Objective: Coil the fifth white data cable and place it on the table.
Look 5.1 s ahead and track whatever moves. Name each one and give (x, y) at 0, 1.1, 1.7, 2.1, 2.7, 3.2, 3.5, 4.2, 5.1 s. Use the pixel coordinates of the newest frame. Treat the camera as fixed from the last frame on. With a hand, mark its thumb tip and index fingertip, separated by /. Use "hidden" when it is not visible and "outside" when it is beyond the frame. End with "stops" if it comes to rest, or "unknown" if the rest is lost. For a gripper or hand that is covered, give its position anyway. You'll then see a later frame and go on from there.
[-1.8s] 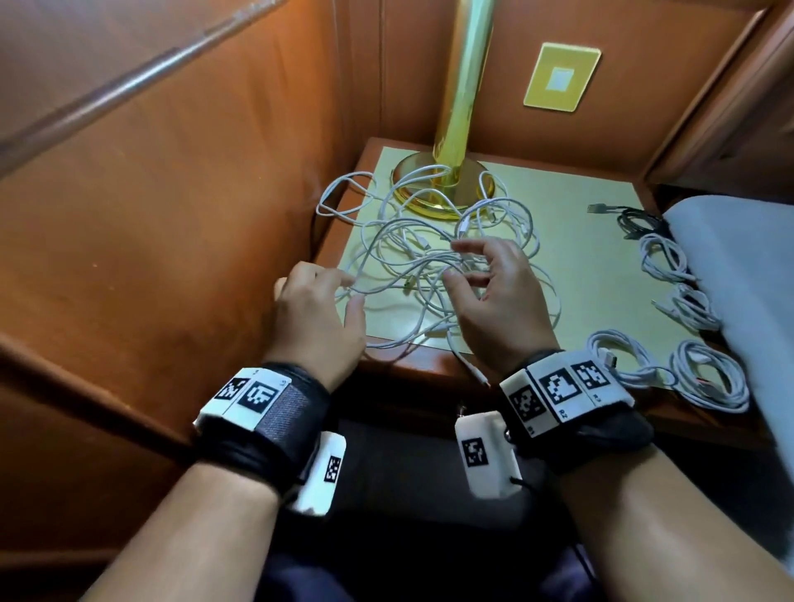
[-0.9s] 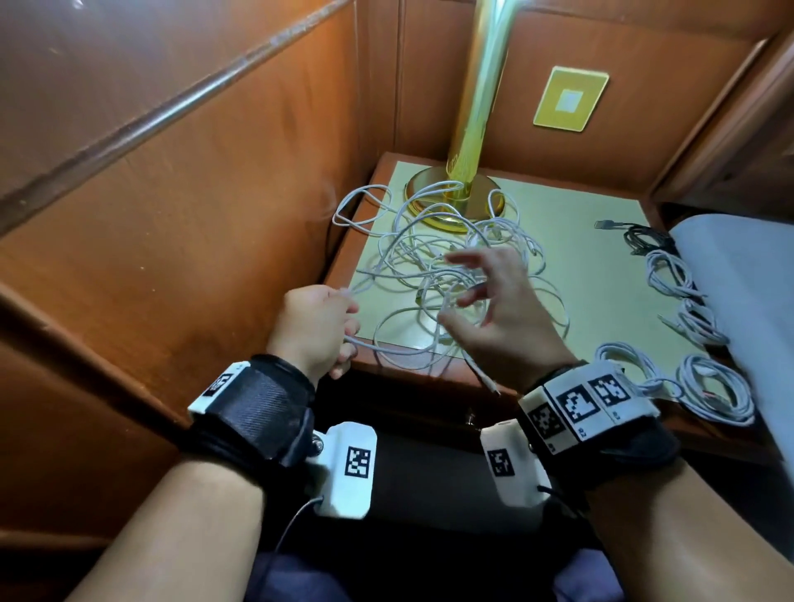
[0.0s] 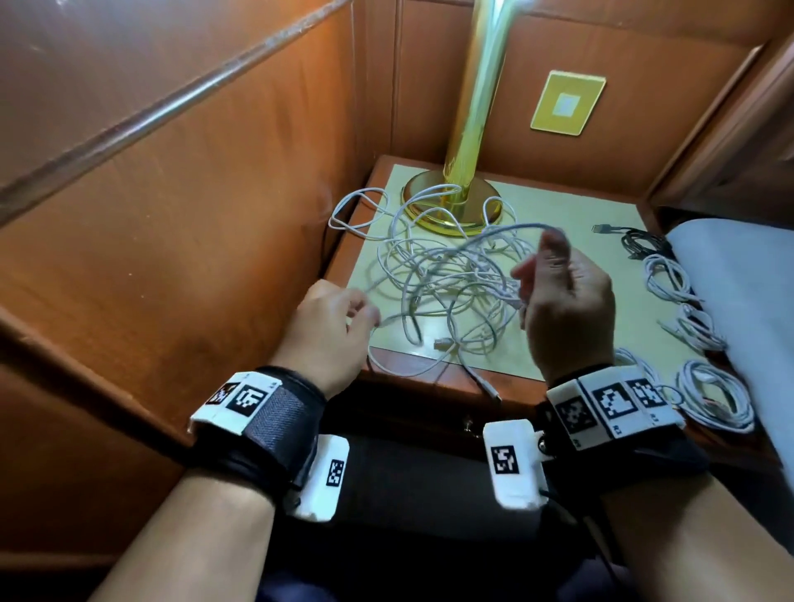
white data cable: (490, 232) (560, 396) (533, 390) (547, 440) (569, 479) (486, 492) (486, 475) (471, 505) (508, 475)
left hand: (364, 306)/(377, 309) (302, 286)/(328, 269) (390, 295)/(379, 260) (402, 308)/(393, 310) (483, 356)/(470, 362) (423, 300)/(417, 329) (424, 324)/(406, 354) (450, 386)/(441, 406) (450, 336)/(465, 350)
right hand: (554, 230)/(515, 279) (635, 235)/(556, 254) (494, 289)/(486, 319) (551, 273)/(536, 312) (509, 350)/(521, 357) (475, 329)/(473, 331) (501, 315)/(498, 286) (461, 332)/(468, 318) (525, 281)/(514, 315)

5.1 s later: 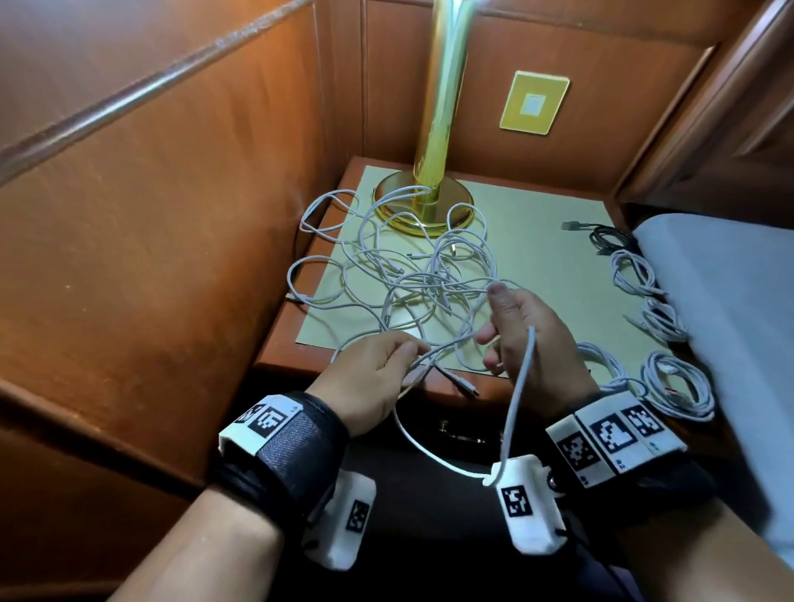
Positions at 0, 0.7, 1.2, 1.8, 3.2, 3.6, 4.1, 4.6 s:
white data cable: (478, 475) (446, 467) (483, 434) (541, 376) (447, 397) (428, 428) (433, 443) (466, 399)
tangled bunch of white cables: (409, 273) (416, 278) (420, 281) (416, 286) (411, 288) (412, 290) (425, 287) (410, 284)
left hand: (418, 338)/(434, 351) (361, 294)/(374, 323) (367, 295)/(380, 323) (348, 288)/(365, 319) (306, 262)/(334, 286) (341, 266)/(364, 293) (372, 315)/(362, 348) (370, 316)/(384, 327)
right hand: (489, 281)/(481, 315) (466, 361)/(479, 387) (552, 287)/(531, 301) (582, 264)/(587, 279) (513, 273)/(510, 252) (499, 297)/(487, 294) (449, 340)/(455, 316) (453, 287)/(467, 297)

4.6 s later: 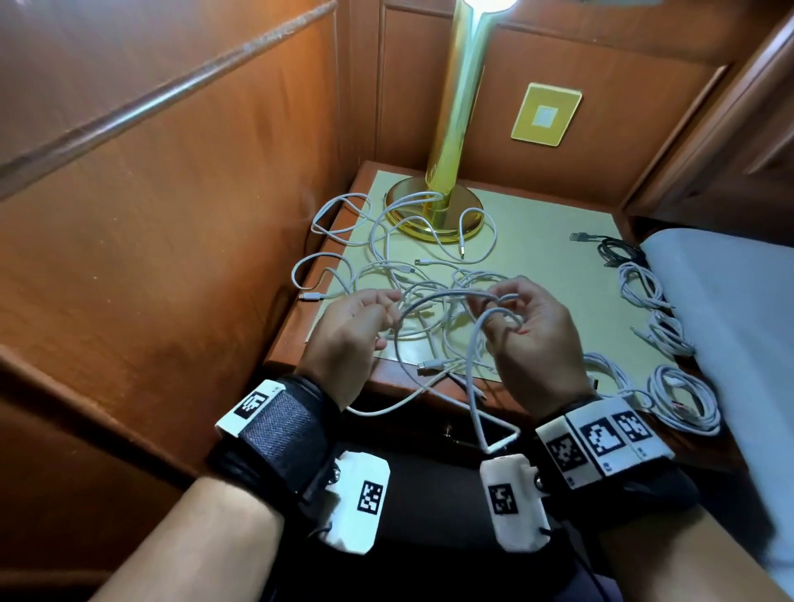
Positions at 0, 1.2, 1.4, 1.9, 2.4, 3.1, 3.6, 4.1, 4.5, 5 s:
white data cable: (475, 403) (428, 430) (416, 423) (437, 397) (433, 392) (431, 384) (437, 386) (427, 385) (430, 390) (437, 411)
left hand: (383, 318)/(396, 329) (381, 262)/(430, 328) (390, 297)/(394, 333) (370, 284)/(383, 311) (365, 287)/(362, 295) (316, 307)/(295, 295) (396, 272)/(399, 314) (384, 288)/(375, 318) (380, 266)/(371, 273) (426, 342)/(426, 343)
right hand: (466, 292)/(479, 303) (478, 330)/(483, 366) (448, 328)/(467, 355) (445, 345)/(456, 309) (482, 344)/(473, 308) (481, 331)/(479, 297) (454, 328)/(475, 269) (442, 320)/(468, 253) (471, 315)/(484, 269) (471, 295)/(471, 269)

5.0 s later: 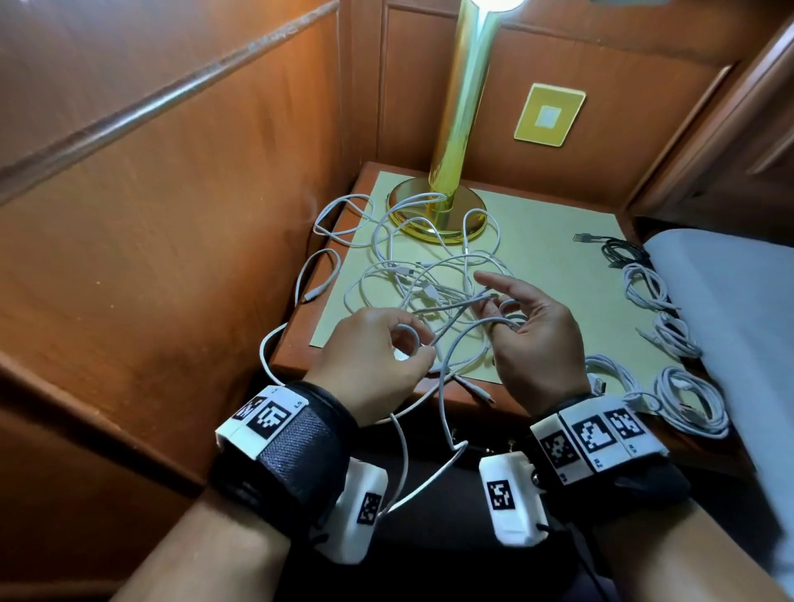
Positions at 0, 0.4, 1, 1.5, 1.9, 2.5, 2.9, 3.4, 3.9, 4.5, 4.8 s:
white data cable: (444, 416) (487, 439) (422, 499) (453, 519) (472, 518) (393, 454) (422, 413) (418, 551) (442, 554) hidden hidden
tangled bunch of white cables: (419, 283) (425, 290) (425, 296) (429, 299) (425, 300) (433, 290) (424, 286) (408, 286) (440, 299) stops
left hand: (433, 345)/(433, 347) (387, 258)/(373, 305) (269, 218)/(279, 251) (363, 280)/(327, 281) (360, 355)/(346, 363) (398, 286)/(384, 300) (363, 274)/(339, 295) (366, 361)/(356, 381) (313, 296)/(309, 312) unknown
right hand: (478, 297)/(477, 272) (513, 289)/(506, 292) (551, 294)/(549, 296) (577, 267)/(576, 273) (594, 252)/(594, 265) (372, 384)/(386, 365) (507, 244)/(502, 238) (446, 284)/(460, 317) (478, 370)/(485, 382) outside/(515, 524) outside

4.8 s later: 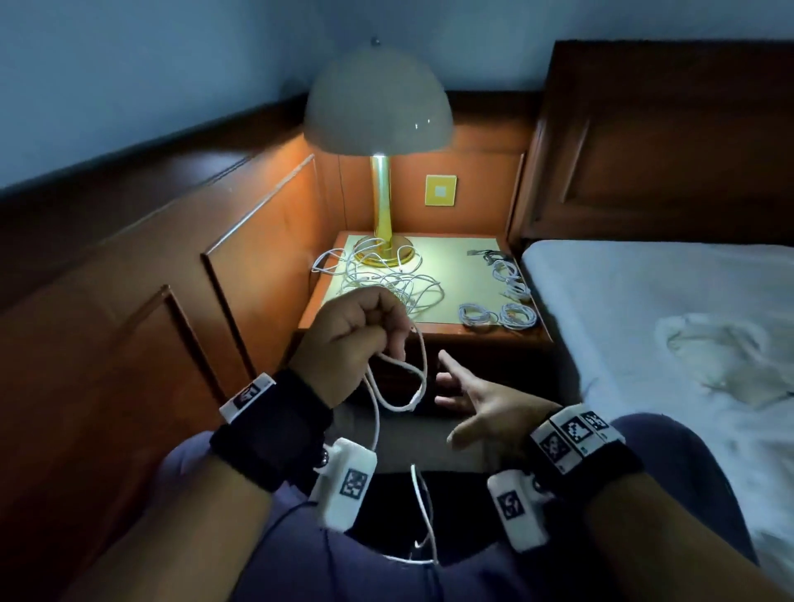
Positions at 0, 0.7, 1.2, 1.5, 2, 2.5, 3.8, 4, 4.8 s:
white data cable: (387, 403) (451, 373) (439, 381) (434, 397) (415, 376) (437, 355) (436, 401) (433, 397) (441, 390)
left hand: (382, 348)/(404, 331) (423, 378)/(424, 373) (419, 390)/(430, 385) (432, 393)/(429, 386) (429, 400)/(417, 381) (395, 358)/(407, 365) (432, 389)/(435, 388) (429, 382)/(434, 382) (425, 373)/(433, 375)
right hand: (441, 448)/(438, 353) (554, 330)/(554, 334) (504, 339)/(483, 347) (457, 375)/(446, 400) (494, 347)/(481, 362) (533, 343)/(519, 336) (446, 390)/(442, 401) (442, 401)/(438, 397) (446, 381)/(472, 376)

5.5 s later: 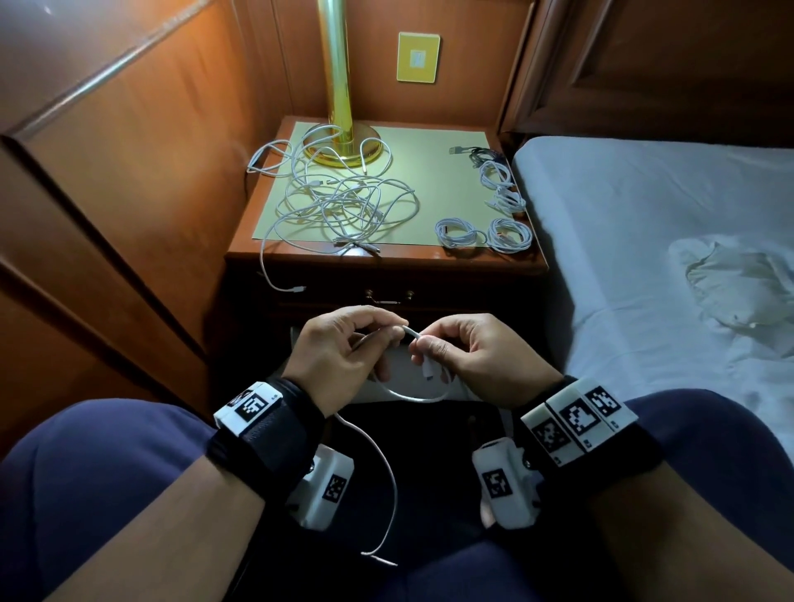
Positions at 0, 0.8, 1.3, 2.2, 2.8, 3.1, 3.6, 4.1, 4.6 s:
white data cable: (409, 357) (412, 353) (408, 366) (467, 278) (439, 320) (438, 338) (432, 361) (419, 348) (460, 298)
left hand: (394, 329)/(404, 326) (386, 317)/(378, 326) (387, 334)/(378, 338) (375, 326)/(358, 337) (429, 367)/(432, 366) (407, 338)/(398, 337) (410, 337)/(409, 360) (402, 323)/(399, 347) (351, 308)/(354, 307)
right hand: (416, 339)/(415, 357) (426, 345)/(448, 354) (419, 339)/(415, 361) (505, 272)/(491, 285) (460, 299)/(451, 324) (448, 311)/(442, 335) (437, 312)/(457, 339) (432, 311)/(444, 342) (506, 266)/(525, 302)

